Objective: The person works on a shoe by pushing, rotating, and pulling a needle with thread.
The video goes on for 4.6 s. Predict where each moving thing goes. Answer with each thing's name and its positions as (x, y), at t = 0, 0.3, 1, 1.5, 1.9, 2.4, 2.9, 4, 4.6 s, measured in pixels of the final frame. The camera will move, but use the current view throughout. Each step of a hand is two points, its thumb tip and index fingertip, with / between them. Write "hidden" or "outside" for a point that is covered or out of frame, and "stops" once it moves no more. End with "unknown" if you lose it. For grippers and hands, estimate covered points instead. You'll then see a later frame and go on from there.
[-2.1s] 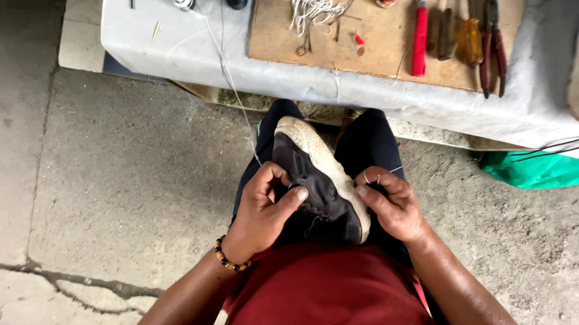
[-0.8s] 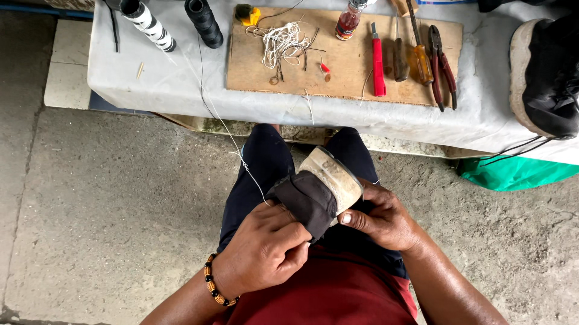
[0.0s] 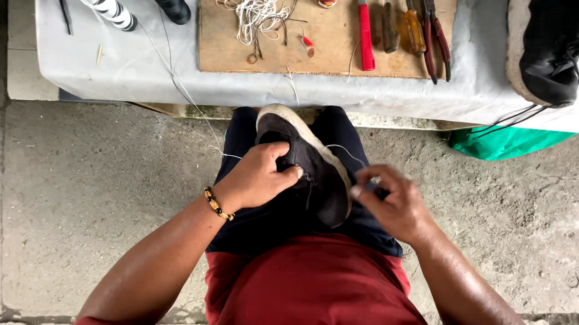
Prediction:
black sneaker with white sole: (309, 167) (307, 175) (312, 182) (313, 180) (313, 180) (312, 178) (315, 175) (310, 158) (310, 159)
red-handled stitching awl needle: (377, 190) (360, 196) (358, 197) (360, 194) (360, 192) (352, 186) hidden hidden hidden
white stitching thread: (342, 149) (221, 155) (228, 155) (342, 169) stops
left hand: (298, 171)/(278, 174) (298, 195)/(304, 180) (317, 172)/(323, 175) (319, 157)/(326, 172) (314, 153)/(323, 169) (317, 158)/(327, 169) (326, 163)/(330, 172) stops
right hand: (354, 184)/(359, 173) (337, 199)/(342, 187) (359, 206)/(348, 194) (352, 195)/(342, 180) (354, 192)/(343, 179) (352, 181)/(343, 179) (349, 186)/(341, 184) (336, 181)/(334, 179) (333, 183)/(332, 181)

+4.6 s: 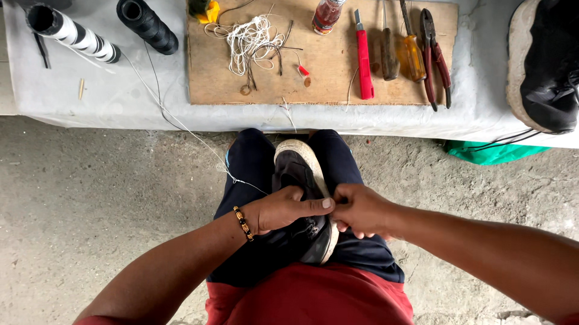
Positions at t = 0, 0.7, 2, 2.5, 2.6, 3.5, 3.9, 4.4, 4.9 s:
black sneaker with white sole: (308, 194) (329, 225) (326, 222) (326, 222) (326, 222) (322, 217) stops
red-handled stitching awl needle: hidden (366, 211) (385, 221) (385, 221) (377, 219) (358, 221) (357, 220) (367, 216) (376, 213)
white stitching thread: (233, 179) (350, 191) (261, 192) (360, 204) (350, 211) (342, 214) (342, 214) (349, 208) (358, 206)
left hand: (329, 199)/(331, 200) (321, 198)/(308, 199) (234, 197)/(239, 200) (283, 195)/(287, 187) (284, 191)/(291, 183) (295, 216)/(296, 219) (291, 209)/(286, 216) (304, 209)/(298, 217) (304, 210)/(298, 214)
right hand: (331, 216)/(331, 212) (361, 212)/(364, 201) (444, 176)/(445, 161) (385, 210)/(362, 202) (365, 230)/(357, 211) (353, 221)/(353, 212) (350, 226)/(359, 216) (352, 220)/(365, 215) (350, 220)/(382, 214)

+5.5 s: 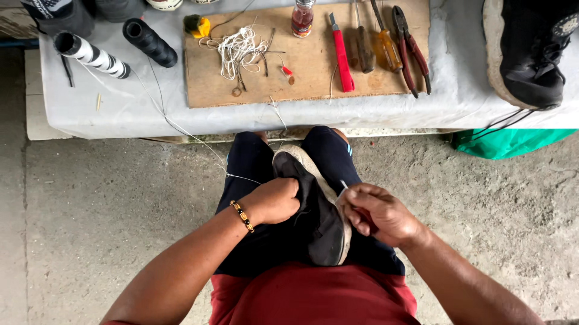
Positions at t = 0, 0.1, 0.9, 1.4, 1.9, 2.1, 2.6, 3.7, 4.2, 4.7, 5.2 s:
red-handled stitching awl needle: (362, 213) (379, 208) (357, 203) (358, 204) (362, 193) (380, 207) (358, 200) (363, 191) (357, 205) (382, 211) (367, 199)
left hand: (296, 203)/(289, 205) (297, 203)/(292, 204) (239, 164)/(242, 164) (264, 164)/(259, 140) (275, 171)/(268, 158) (274, 171)/(268, 158) (274, 170)/(267, 160) (294, 190)/(295, 191) (294, 190)/(296, 193) (296, 189)/(294, 189) (297, 190)/(288, 193)
right hand: (350, 192)/(345, 201) (370, 187)/(365, 195) (330, 217)/(345, 201) (345, 212)/(347, 198) (354, 198)/(350, 189) (373, 210)/(368, 206) (352, 200)/(349, 192) (361, 194)/(355, 188) (335, 222)/(346, 205) (363, 222)/(368, 216) (354, 201)/(352, 188)

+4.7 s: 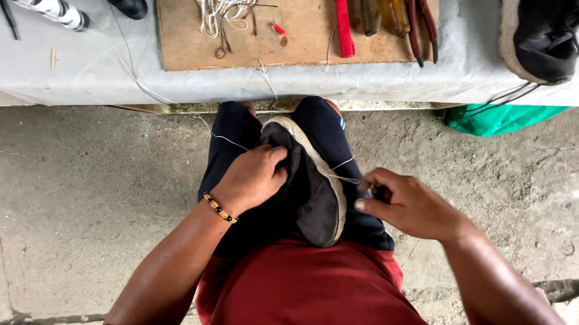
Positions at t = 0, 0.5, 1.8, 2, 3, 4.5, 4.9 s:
red-handled stitching awl needle: (377, 190) (363, 178) (381, 181) (369, 173) (351, 174) (359, 170) (354, 167)
left hand: (287, 166)/(285, 166) (288, 167)/(279, 170) (290, 167)/(283, 169) (290, 168)/(283, 169) (276, 162)/(267, 168) (271, 158)/(257, 164) (271, 159)/(258, 164)
right hand: (357, 202)/(362, 195) (349, 180)/(347, 166) (374, 185)/(362, 174) (369, 176)/(365, 168) (328, 194)/(339, 167) (347, 175)/(340, 163) (347, 170)/(342, 160)

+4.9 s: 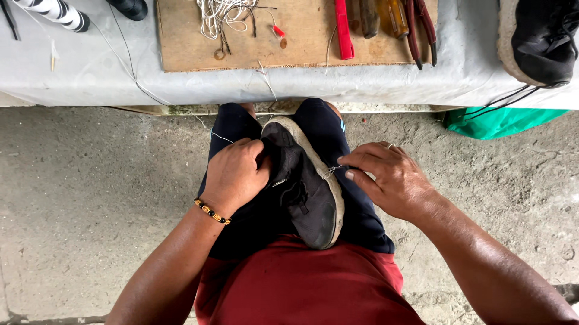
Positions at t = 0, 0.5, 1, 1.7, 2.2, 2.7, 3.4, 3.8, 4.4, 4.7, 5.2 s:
red-handled stitching awl needle: (353, 168) (356, 170) (355, 173) (350, 172) (347, 172) (354, 173) (352, 178) (359, 183) (495, 165) (378, 178) (382, 192)
white stitching thread: (331, 171) (330, 173) (331, 173) (331, 172) (328, 175) (334, 175) (339, 174) (340, 174) (389, 148) (339, 168) (360, 186)
left hand: (270, 160)/(257, 165) (270, 160)/(256, 166) (270, 160)/(256, 166) (269, 160)/(256, 166) (270, 159)/(255, 165) (269, 159)/(256, 165) (269, 159)/(256, 165) (266, 161)/(254, 167) (265, 160)/(252, 165) (256, 156)/(244, 156) (264, 168)/(268, 161)
right hand: (346, 171)/(341, 161) (344, 175)/(339, 162) (348, 176)/(343, 166) (340, 175)/(334, 163) (339, 173)/(329, 167) (346, 177)/(339, 169) (348, 180)/(341, 173) (365, 187)/(349, 190) (553, 149)/(543, 74) (358, 173)/(352, 172) (391, 177)/(390, 205)

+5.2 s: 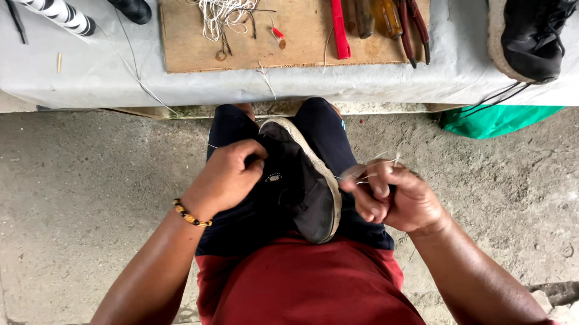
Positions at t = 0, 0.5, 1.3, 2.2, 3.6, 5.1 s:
red-handled stitching awl needle: (378, 183) (343, 181) (340, 180) (348, 198) (346, 192) (337, 187)
white stitching thread: (357, 178) (331, 173) (329, 171) (333, 162) stops
left hand: (263, 166)/(267, 158) (269, 171)/(260, 170) (249, 159)/(228, 171) (290, 164)/(270, 169) (289, 156)/(304, 163) (295, 161)/(307, 170)
right hand: (387, 169)/(386, 196) (318, 185)/(339, 178) (318, 184)/(334, 177) (330, 204)/(337, 181) (345, 192)/(330, 181) (346, 190)/(329, 184)

